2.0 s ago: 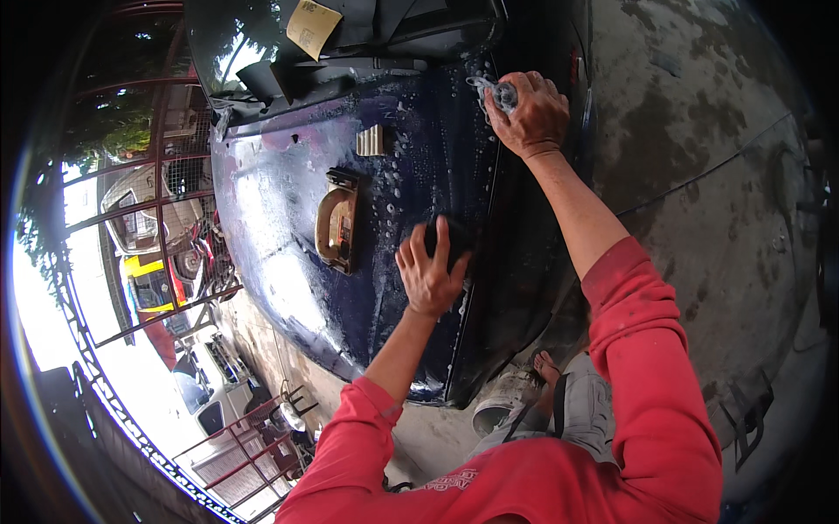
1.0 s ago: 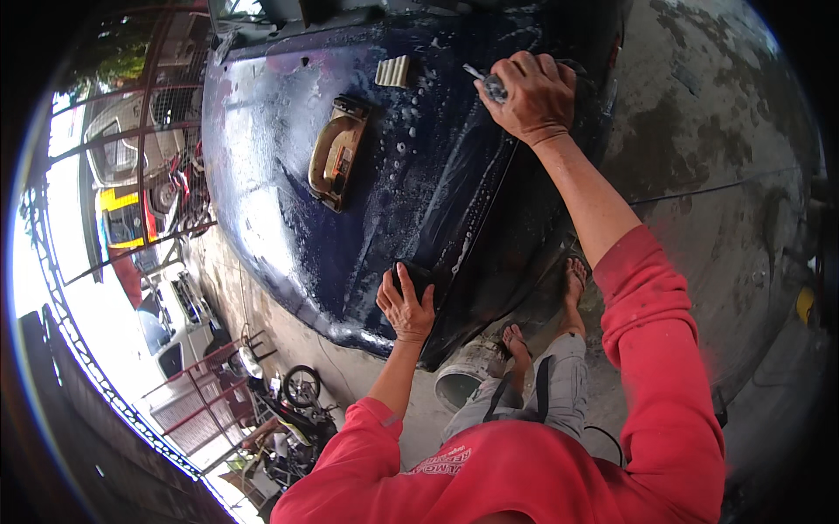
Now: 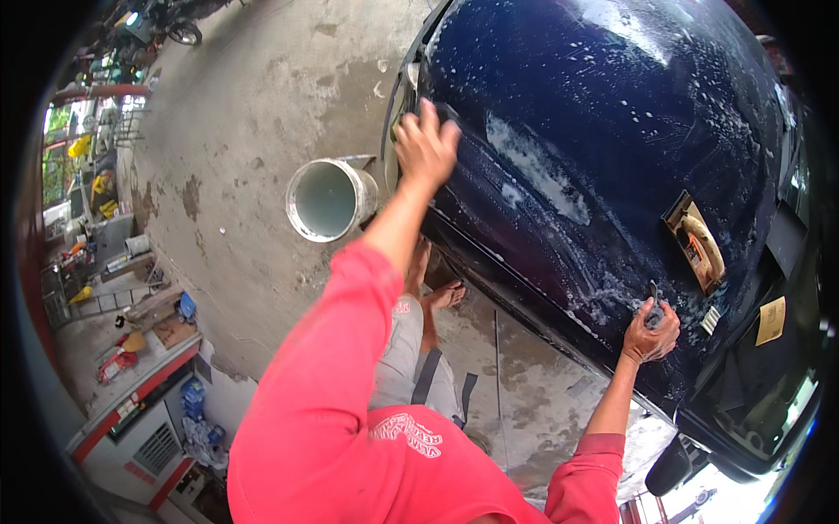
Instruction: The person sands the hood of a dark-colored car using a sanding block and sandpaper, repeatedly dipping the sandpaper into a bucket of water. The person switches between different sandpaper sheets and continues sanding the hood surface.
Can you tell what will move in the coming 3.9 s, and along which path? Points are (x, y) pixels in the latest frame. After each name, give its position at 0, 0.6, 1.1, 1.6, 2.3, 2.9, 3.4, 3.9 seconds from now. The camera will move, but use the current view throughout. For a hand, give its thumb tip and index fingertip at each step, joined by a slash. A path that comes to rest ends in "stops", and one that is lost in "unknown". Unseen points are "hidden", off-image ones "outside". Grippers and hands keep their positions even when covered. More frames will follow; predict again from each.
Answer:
black sanding block with sandpaper: (442, 118) (449, 115) (542, 171) (583, 232) (638, 259) (665, 310) (647, 276) (666, 307)
dark grey wet rag: (654, 313) (656, 312) (659, 318) (663, 351) (664, 356) stops
left hand: (468, 142)/(443, 114) (483, 128)/(452, 106) (537, 178)/(523, 143) (562, 245)/(601, 226) (608, 258)/(643, 272) (638, 309)/(662, 326) (624, 275)/(670, 271) (641, 299)/(683, 294)
right hand: (654, 297)/(665, 303) (654, 299)/(666, 304) (655, 303)/(666, 308) (662, 338)/(668, 345) (664, 341)/(671, 351) stops

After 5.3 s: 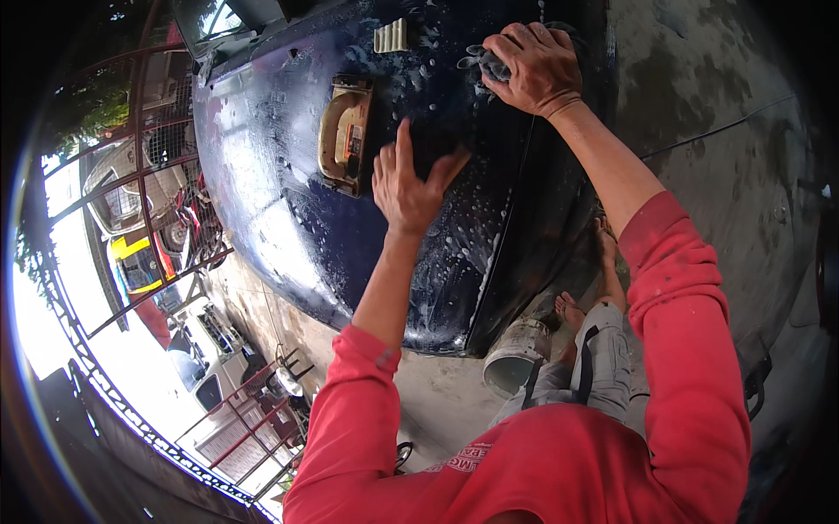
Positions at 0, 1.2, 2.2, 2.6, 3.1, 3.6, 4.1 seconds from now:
black sanding block with sandpaper: (434, 148) (419, 85) (465, 260) (470, 271) (494, 314) (670, 158) (607, 49)
dark grey wet rag: (496, 64) (500, 63) (436, 200) (436, 200) (436, 200) (436, 200) (432, 190)
left hand: (450, 165)/(402, 126) (442, 93)/(385, 57) (489, 270)/(423, 251) (500, 284)/(431, 259) (511, 320)/(466, 320) (677, 203)/(661, 192) (467, 179)/(375, 219)
right hand: (488, 71)/(491, 45) (494, 70)/(493, 45) (465, 228)/(456, 239) (460, 278)/(455, 258) (500, 325)/(482, 314) (650, 162)/(636, 122) (617, 67)/(589, 40)

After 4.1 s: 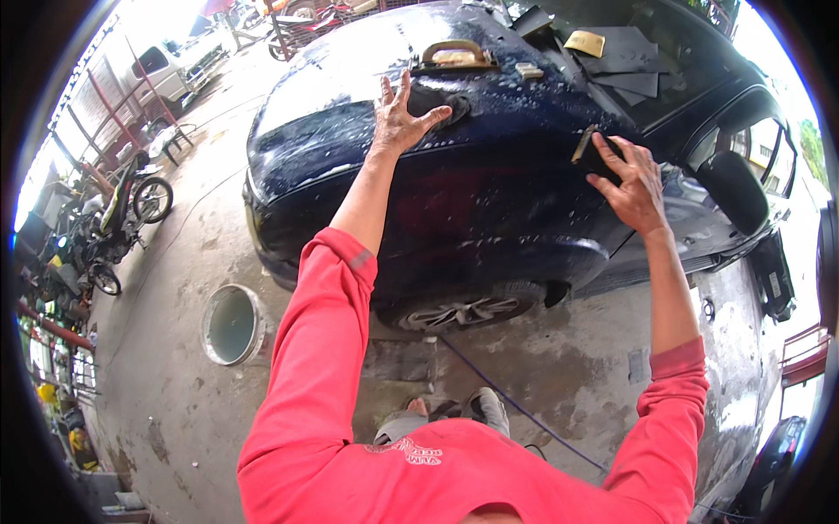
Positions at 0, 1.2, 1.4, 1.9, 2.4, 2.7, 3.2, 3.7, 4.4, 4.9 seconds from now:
black sanding block with sandpaper: (599, 156) (524, 127) (548, 127) (534, 115) (448, 122) (410, 106) (431, 106) (450, 100) (382, 117) (379, 118)
dark grey wet rag: (437, 103) (491, 56) (500, 49) stops
white ribbed soap bar: (528, 71) (528, 71) (526, 86) (427, 114) (326, 159) (327, 158) (318, 167) (316, 169) (314, 170) (311, 176)
left hand: (456, 117)/(406, 72) (526, 56)/(511, 40) (519, 101)/(520, 90) (401, 119)/(396, 110) (323, 157)/(318, 151) (326, 158)/(320, 152) (316, 169)/(312, 162) (314, 171)/(310, 164) (312, 171)/(307, 167) (309, 176)/(305, 171)
right hand: (593, 177)/(595, 136) (524, 147)/(514, 115) (554, 152)/(543, 114) (540, 129)/(524, 101) (460, 134)/(441, 108) (414, 121)/(401, 100) (439, 120)/(424, 97) (452, 114)/(439, 93) (399, 133)/(379, 111) (389, 134)/(373, 112)

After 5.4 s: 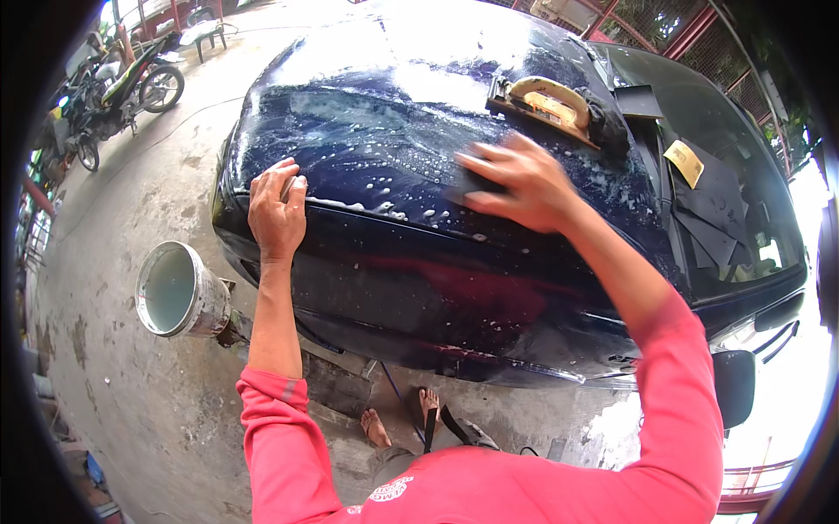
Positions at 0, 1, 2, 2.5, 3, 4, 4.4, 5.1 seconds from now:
black sanding block with sandpaper: (480, 181) (551, 204) (387, 146) (514, 204) (620, 250) (634, 250) (627, 249) (340, 127)
white ribbed soap bar: (298, 185) (295, 179) (283, 184) (280, 187) (277, 186) hidden hidden hidden
left hand: (295, 179)/(294, 168) (294, 176)/(293, 170) (280, 181)/(279, 175) (277, 181)/(277, 175) (275, 180)/(275, 175) (545, 211)/(545, 182) (309, 127)/(301, 112) (290, 131)/(281, 112)
right hand: (480, 205)/(470, 157) (547, 228)/(542, 182) (392, 174)/(387, 132) (508, 228)/(504, 178) (595, 271)/(601, 226) (627, 270)/(638, 230) (618, 269)/(627, 225) (325, 140)/(349, 103)

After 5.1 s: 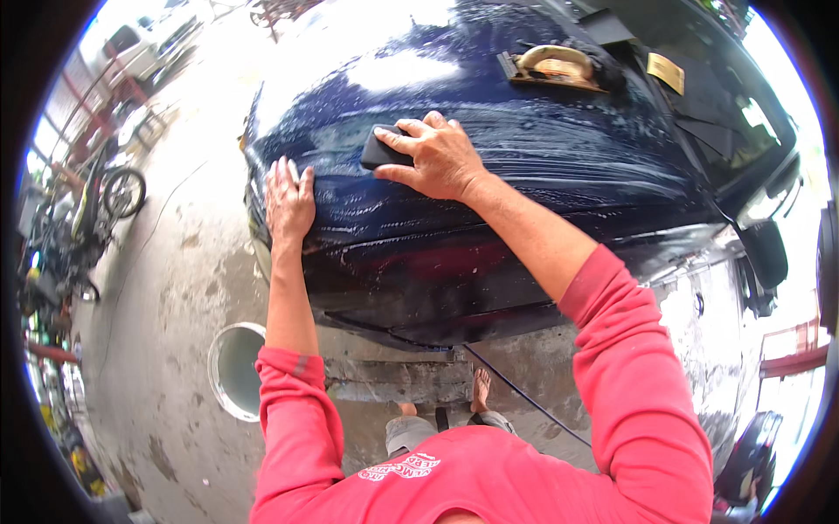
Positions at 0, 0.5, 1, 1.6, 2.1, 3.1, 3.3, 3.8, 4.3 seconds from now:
black sanding block with sandpaper: (387, 149) (645, 172) (617, 148) (655, 156) (636, 194) (658, 280) (578, 189) (312, 150) (308, 171)
white ribbed soap bar: hidden hidden hidden hidden hidden hidden (544, 127) (544, 127) (621, 165)
left hand: (318, 170)/(295, 156) (406, 142)/(377, 117) (398, 149)/(389, 136) (279, 368)/(279, 371) (301, 205)/(307, 193) (586, 146)/(558, 99) (550, 172)/(552, 188) (308, 166)/(318, 129) (316, 190)/(318, 147)
right hand: (380, 167)/(384, 123) (676, 164)/(646, 139) (648, 143)/(624, 127) (687, 149)/(670, 136) (678, 199)/(640, 168) (683, 281)/(669, 252) (591, 190)/(576, 174) (433, 147)/(464, 82) (608, 161)/(629, 134)

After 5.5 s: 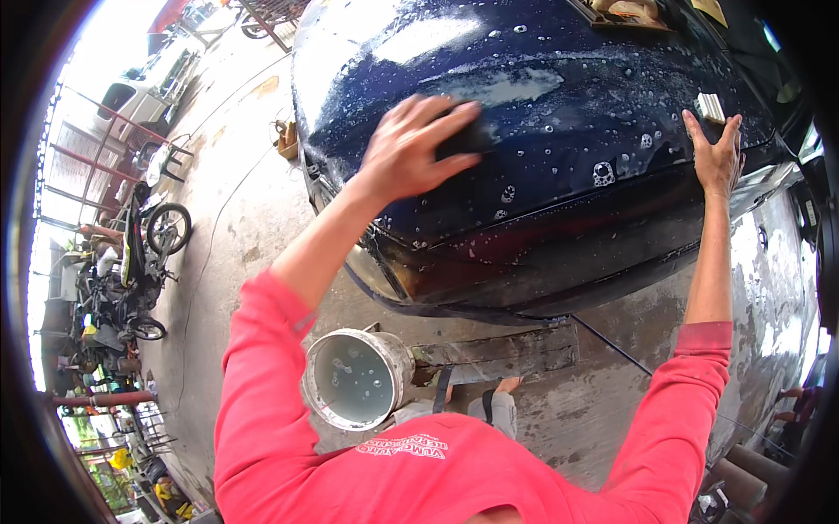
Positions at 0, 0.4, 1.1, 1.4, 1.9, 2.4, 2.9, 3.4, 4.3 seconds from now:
black sanding block with sandpaper: (459, 134) (412, 157) (589, 117) (454, 141) (524, 130) (563, 126) (605, 116) (578, 70) (405, 79)
left hand: (474, 159)/(480, 105) (435, 175)/(444, 119) (589, 142)/(595, 91) (479, 166)/(481, 109) (529, 161)/(535, 102) (553, 150)/(564, 97) (598, 144)/(609, 93) (562, 96)/(580, 56) (442, 85)/(434, 48)
right hand: (688, 113)/(741, 114) (686, 113)/(738, 114) (688, 116)/(736, 114) (687, 117)/(734, 113) (688, 118)/(734, 115) (690, 119)/(735, 114) (693, 120)/(736, 114) (698, 123)/(736, 115) (711, 135)/(740, 119)

